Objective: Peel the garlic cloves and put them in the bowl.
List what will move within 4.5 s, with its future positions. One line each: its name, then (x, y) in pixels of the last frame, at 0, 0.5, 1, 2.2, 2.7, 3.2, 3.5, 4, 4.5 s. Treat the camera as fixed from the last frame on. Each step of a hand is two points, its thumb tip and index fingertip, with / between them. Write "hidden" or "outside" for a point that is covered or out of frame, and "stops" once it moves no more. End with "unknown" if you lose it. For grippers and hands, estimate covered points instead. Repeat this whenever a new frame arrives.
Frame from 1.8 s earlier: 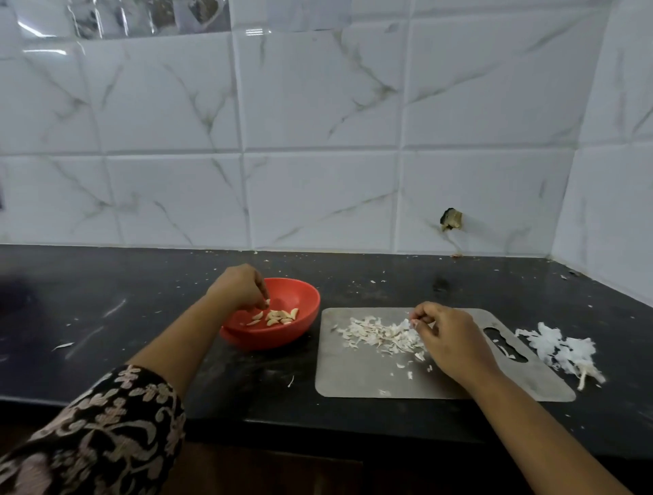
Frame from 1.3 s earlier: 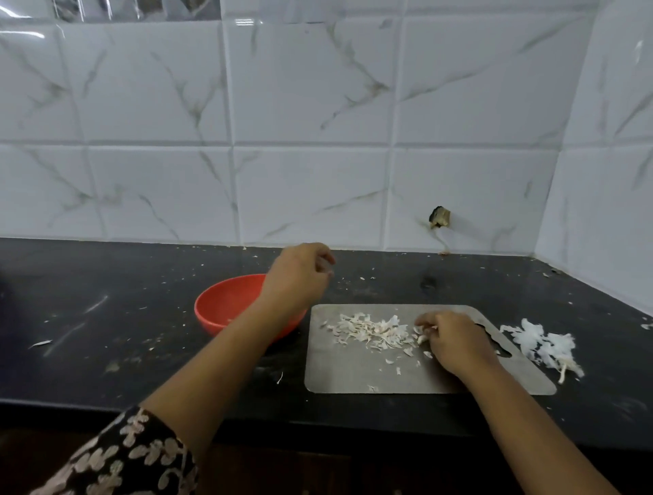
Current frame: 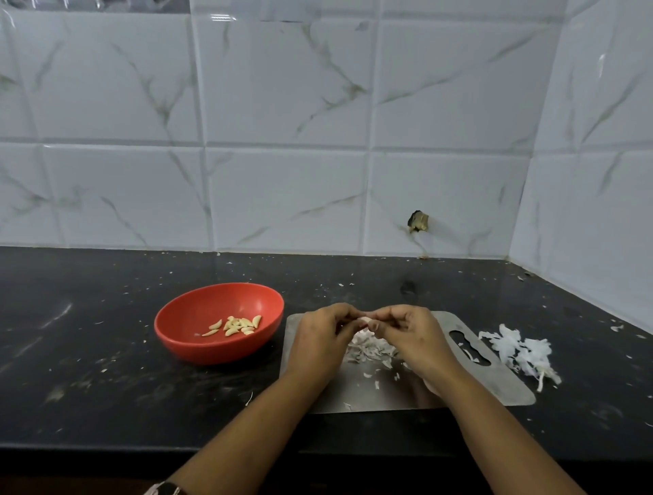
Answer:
left hand: (363, 320)/(365, 315) (364, 313)/(359, 327) (355, 316)/(362, 336) (356, 316)/(356, 338) (362, 319)/(354, 338) (355, 312)/(360, 333) (355, 314)/(356, 335) (347, 314)/(353, 327) (362, 323)/(370, 326)
right hand: (366, 321)/(362, 314) (368, 323)/(358, 325) (367, 326)/(359, 332) (375, 320)/(371, 321) (376, 320)/(378, 329) (379, 313)/(372, 317) (395, 312)/(391, 323) (392, 328)/(372, 320) (367, 328)/(357, 318)

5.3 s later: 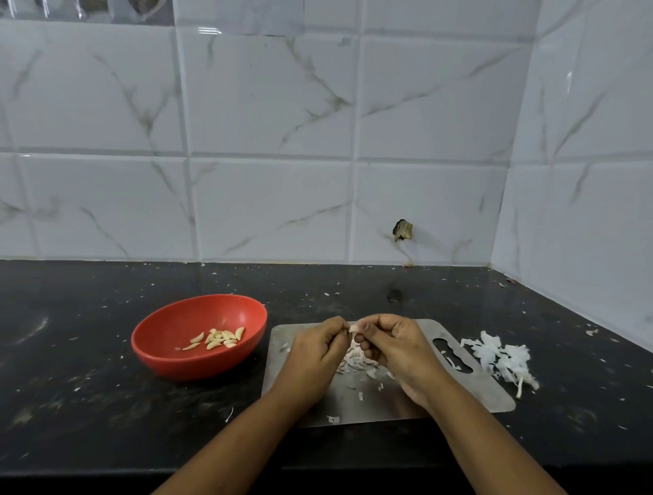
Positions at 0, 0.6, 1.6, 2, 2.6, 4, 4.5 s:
left hand: (344, 330)/(348, 349) (345, 341)/(347, 342) (344, 329)/(346, 327) (344, 330)/(341, 330) (340, 328)/(342, 328) (346, 334)/(345, 337) (355, 329)/(350, 317)
right hand: (357, 323)/(348, 328) (353, 329)/(344, 319) (350, 333)/(346, 325) (350, 335)/(344, 325) (350, 334)/(345, 324) (358, 325)/(356, 322) (355, 328)/(348, 327)

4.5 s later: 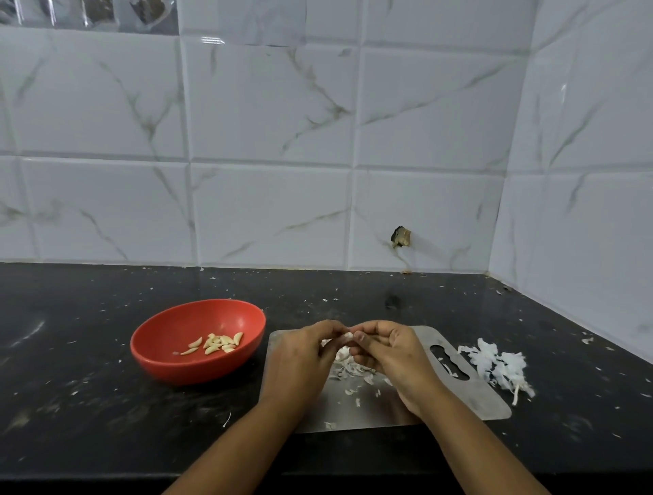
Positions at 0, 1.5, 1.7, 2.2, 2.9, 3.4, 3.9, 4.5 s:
left hand: (353, 335)/(347, 323) (331, 334)/(332, 336) (329, 335)/(339, 331) (343, 333)/(339, 357) (339, 338)/(344, 359) (348, 331)/(343, 356) (347, 338)/(338, 356) (335, 324)/(336, 350)
right hand: (353, 334)/(346, 333) (344, 341)/(344, 317) (345, 341)/(346, 330) (351, 338)/(360, 330) (350, 338)/(347, 332) stops

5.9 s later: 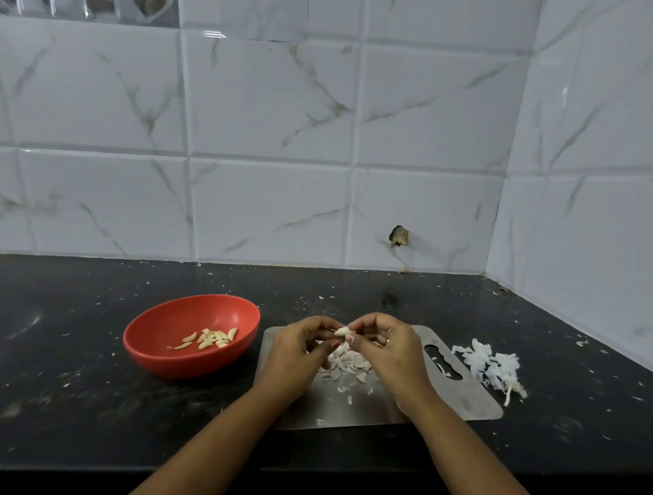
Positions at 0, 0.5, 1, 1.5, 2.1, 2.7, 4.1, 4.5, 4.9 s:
left hand: (338, 340)/(344, 331) (333, 334)/(345, 327) (330, 332)/(338, 331) (333, 336)/(336, 331) (325, 326)/(340, 328) (329, 334)/(340, 335) stops
right hand: (343, 336)/(347, 330) (336, 344)/(342, 335) (340, 340)/(342, 342) (340, 335)/(337, 324) (340, 333)/(338, 326) (338, 338)/(332, 327) (334, 344)/(340, 333) (329, 347)/(342, 340) (332, 348)/(345, 347)

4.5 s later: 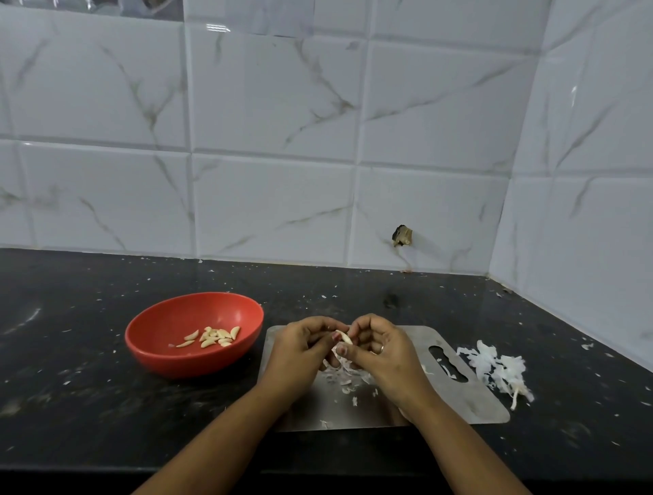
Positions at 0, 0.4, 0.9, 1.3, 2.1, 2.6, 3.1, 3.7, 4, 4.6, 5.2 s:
left hand: (335, 336)/(347, 331) (336, 334)/(344, 333) (339, 334)/(347, 341) (338, 331)/(347, 338) (342, 332)/(353, 342) (341, 333)/(351, 344) (341, 333)/(350, 343) (341, 332)/(347, 347) (340, 328)/(346, 346) (334, 323)/(338, 346) (335, 327)/(333, 351)
right hand: (335, 348)/(348, 341) (337, 349)/(351, 347) (334, 351)/(347, 342) (339, 350)/(350, 353) (340, 350)/(352, 351) (338, 353)/(354, 346) (338, 349)/(352, 345) (337, 353)/(350, 349) (333, 352)/(345, 343) (329, 357)/(340, 353) (329, 363)/(338, 358)

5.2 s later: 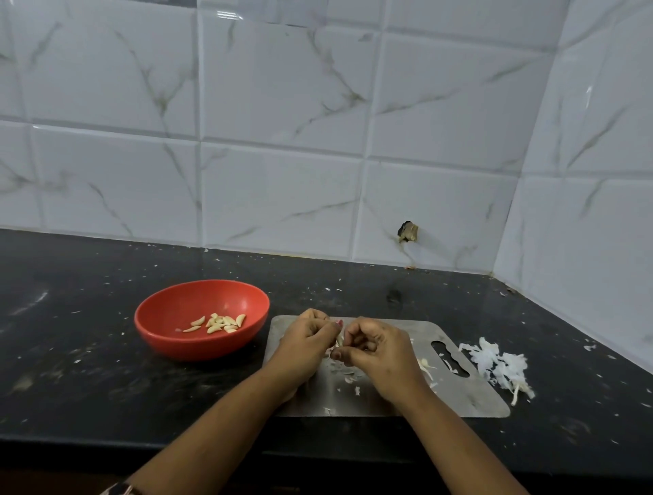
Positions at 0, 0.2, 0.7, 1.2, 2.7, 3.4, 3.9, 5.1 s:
garlic clove: (340, 336) (341, 334) (348, 325) hidden (349, 332) (347, 326) (286, 283) hidden
left hand: (340, 318)/(338, 341) (341, 318)/(338, 336) (344, 314)/(344, 336) (342, 324)/(338, 338) (337, 326)/(349, 331) (339, 322)/(349, 321) (280, 276)/(289, 281) (381, 352)/(387, 344)
right hand: (333, 352)/(343, 347) (335, 348)/(341, 335) (343, 330)/(351, 328) (352, 338)/(341, 334) (362, 333)/(378, 323) (344, 331)/(345, 320) (357, 326)/(353, 328) (419, 354)/(403, 357)

